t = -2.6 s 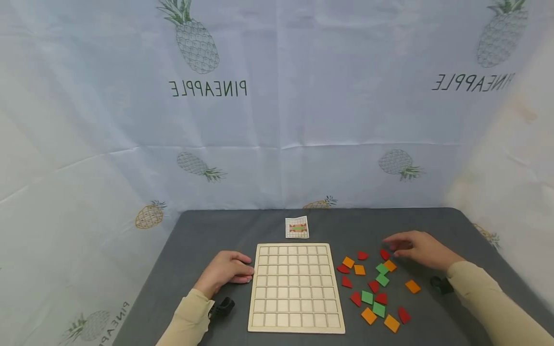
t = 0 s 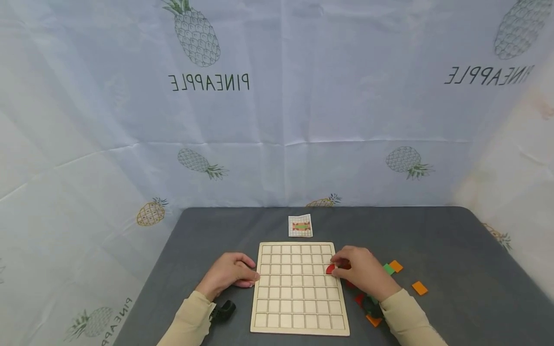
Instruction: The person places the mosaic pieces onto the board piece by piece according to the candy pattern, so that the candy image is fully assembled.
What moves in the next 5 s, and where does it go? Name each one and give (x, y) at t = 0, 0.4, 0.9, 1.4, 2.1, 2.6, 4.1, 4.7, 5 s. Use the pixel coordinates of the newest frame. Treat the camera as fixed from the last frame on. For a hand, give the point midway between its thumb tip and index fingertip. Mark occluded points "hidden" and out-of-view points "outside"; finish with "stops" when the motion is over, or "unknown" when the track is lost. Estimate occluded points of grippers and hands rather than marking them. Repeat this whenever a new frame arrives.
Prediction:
orange square mosaic piece: (420, 288) (420, 288) (420, 288) (419, 288) (419, 288) (408, 282) (331, 279) stops
right hand: (332, 273) (333, 275) (335, 273) (397, 284) (423, 300) (410, 290) (334, 287) stops

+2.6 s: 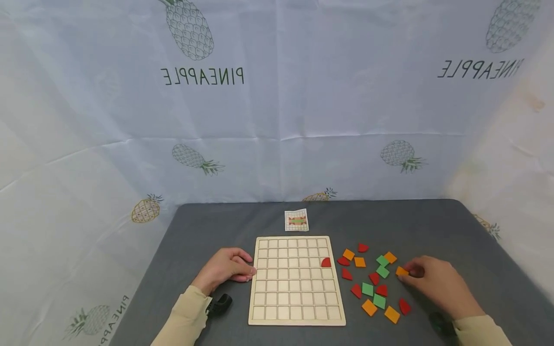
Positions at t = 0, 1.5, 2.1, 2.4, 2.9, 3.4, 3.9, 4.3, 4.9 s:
orange square mosaic piece: (402, 272) (328, 272) stops
red quarter-circle mosaic piece: (405, 307) (405, 307) (405, 307) (405, 307) (405, 307) (405, 307) (405, 306) (404, 305) (374, 275)
right hand: (403, 280) (330, 279) (331, 280) (332, 279) (357, 272) (399, 297) (409, 317) (408, 316) (365, 287)

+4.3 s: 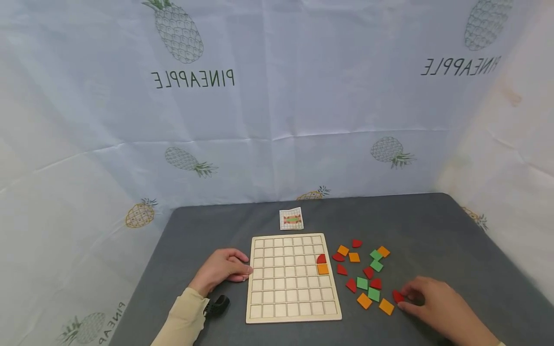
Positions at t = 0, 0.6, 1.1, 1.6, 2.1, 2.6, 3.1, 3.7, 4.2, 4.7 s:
red quarter-circle mosaic piece: (398, 297) (368, 269) (327, 273) (325, 279) stops
right hand: (402, 308) (359, 280) (331, 280) (329, 284) (330, 286) (329, 285) (329, 286) (351, 260) (356, 259) (346, 271)

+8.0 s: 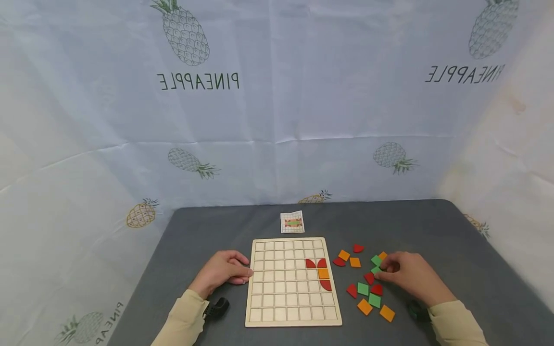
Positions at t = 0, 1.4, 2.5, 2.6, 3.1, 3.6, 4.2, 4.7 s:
green square mosaic piece: (377, 271) (315, 273) stops
right hand: (380, 278) (318, 279) (316, 277) (316, 275) (349, 281) (361, 298) (360, 297) (349, 299)

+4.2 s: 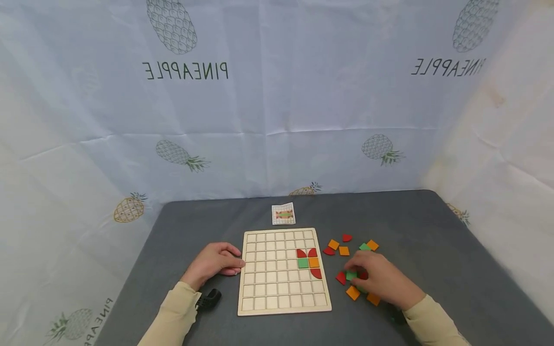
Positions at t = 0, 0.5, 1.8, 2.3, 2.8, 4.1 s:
red quarter-circle mosaic piece: (341, 278) (340, 277) (305, 276) stops
right hand: (349, 283) (338, 286) (304, 280) (305, 276) (305, 280) (364, 259)

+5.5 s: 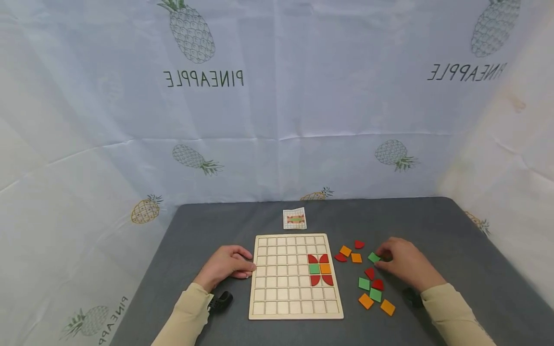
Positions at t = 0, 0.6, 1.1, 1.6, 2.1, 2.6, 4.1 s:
green square mosaic piece: (374, 258) (335, 253) (306, 267) stops
right hand: (379, 266) (337, 261) (308, 274) (306, 275) (312, 269) (364, 275) (376, 300)

